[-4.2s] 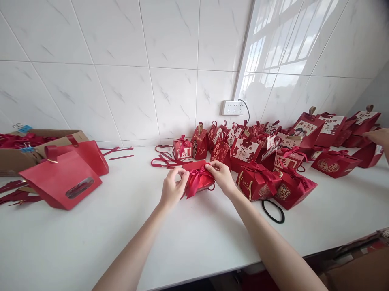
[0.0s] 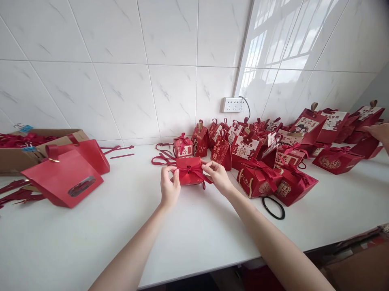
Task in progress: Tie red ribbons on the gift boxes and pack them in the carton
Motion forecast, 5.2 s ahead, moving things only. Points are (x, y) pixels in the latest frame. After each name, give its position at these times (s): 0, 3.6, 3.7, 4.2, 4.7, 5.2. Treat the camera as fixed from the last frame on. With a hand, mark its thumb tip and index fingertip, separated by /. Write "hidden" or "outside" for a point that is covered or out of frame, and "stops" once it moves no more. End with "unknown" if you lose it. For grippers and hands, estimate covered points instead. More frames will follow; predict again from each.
red gift box with plain lid and satin bow: (190, 171) (200, 175) (201, 177) (199, 176) stops
left hand: (177, 170)/(176, 170) (188, 178)/(189, 175) (190, 179)/(191, 177) (187, 176)/(187, 175) (189, 172)/(182, 170) (198, 183)/(189, 164)
right hand: (203, 165)/(206, 171) (229, 283)/outside (227, 225)/(228, 237) (207, 169)/(211, 170) (207, 169)/(214, 179) (209, 168)/(214, 177)

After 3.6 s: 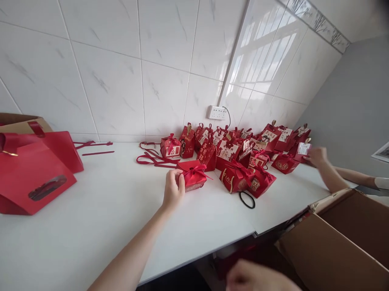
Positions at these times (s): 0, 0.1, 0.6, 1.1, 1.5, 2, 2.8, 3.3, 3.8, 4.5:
left hand: (181, 177)/(181, 174) (183, 178)/(184, 176) (181, 175)/(180, 174) (183, 172)/(175, 169) (190, 181)/(180, 164) unknown
right hand: (221, 263)/(225, 279) (218, 216)/(218, 226) (198, 168)/(201, 170) (199, 169)/(204, 178) (201, 168)/(204, 176) (202, 169)/(203, 176) (204, 168)/(202, 179) (198, 187)/(202, 191) (202, 170)/(200, 175) (204, 168)/(201, 176)

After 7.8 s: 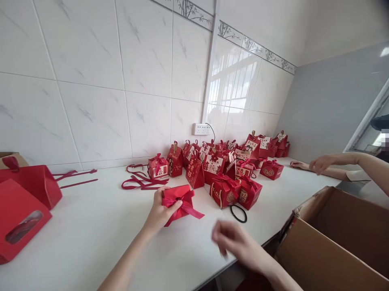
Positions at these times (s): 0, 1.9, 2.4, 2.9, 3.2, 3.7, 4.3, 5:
red gift box with plain lid and satin bow: hidden (185, 199) (185, 202) (197, 211) (206, 223) (231, 238) (346, 257) outside

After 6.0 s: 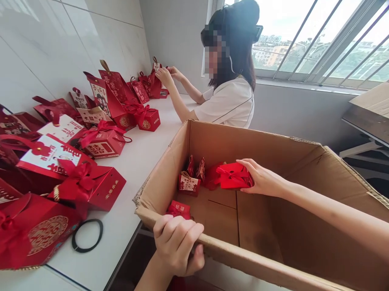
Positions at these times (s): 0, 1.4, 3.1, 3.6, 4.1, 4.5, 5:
red gift box with plain lid and satin bow: (235, 175) (199, 221) hidden hidden hidden hidden hidden
right hand: (242, 186)/(235, 161) (207, 239)/(202, 211) unknown

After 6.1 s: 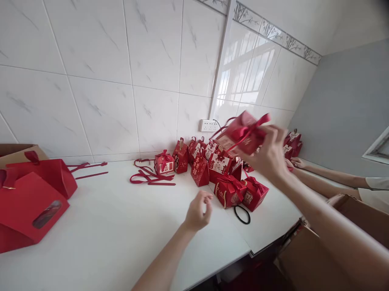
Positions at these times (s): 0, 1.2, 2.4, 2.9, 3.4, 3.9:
red gift box with gold print, bow and cord handle: (244, 135) (168, 189) (170, 193) stops
left hand: (208, 204)/(213, 200) (164, 195)/(159, 191) (169, 207)/(163, 222) (171, 211)/(164, 225) (157, 191)/(154, 197) (160, 191)/(155, 200)
right hand: (234, 152)/(256, 127) (181, 179)/(177, 176) (179, 184)/(178, 180) (179, 186)/(179, 179) (179, 187)/(178, 179) (180, 184)/(176, 189)

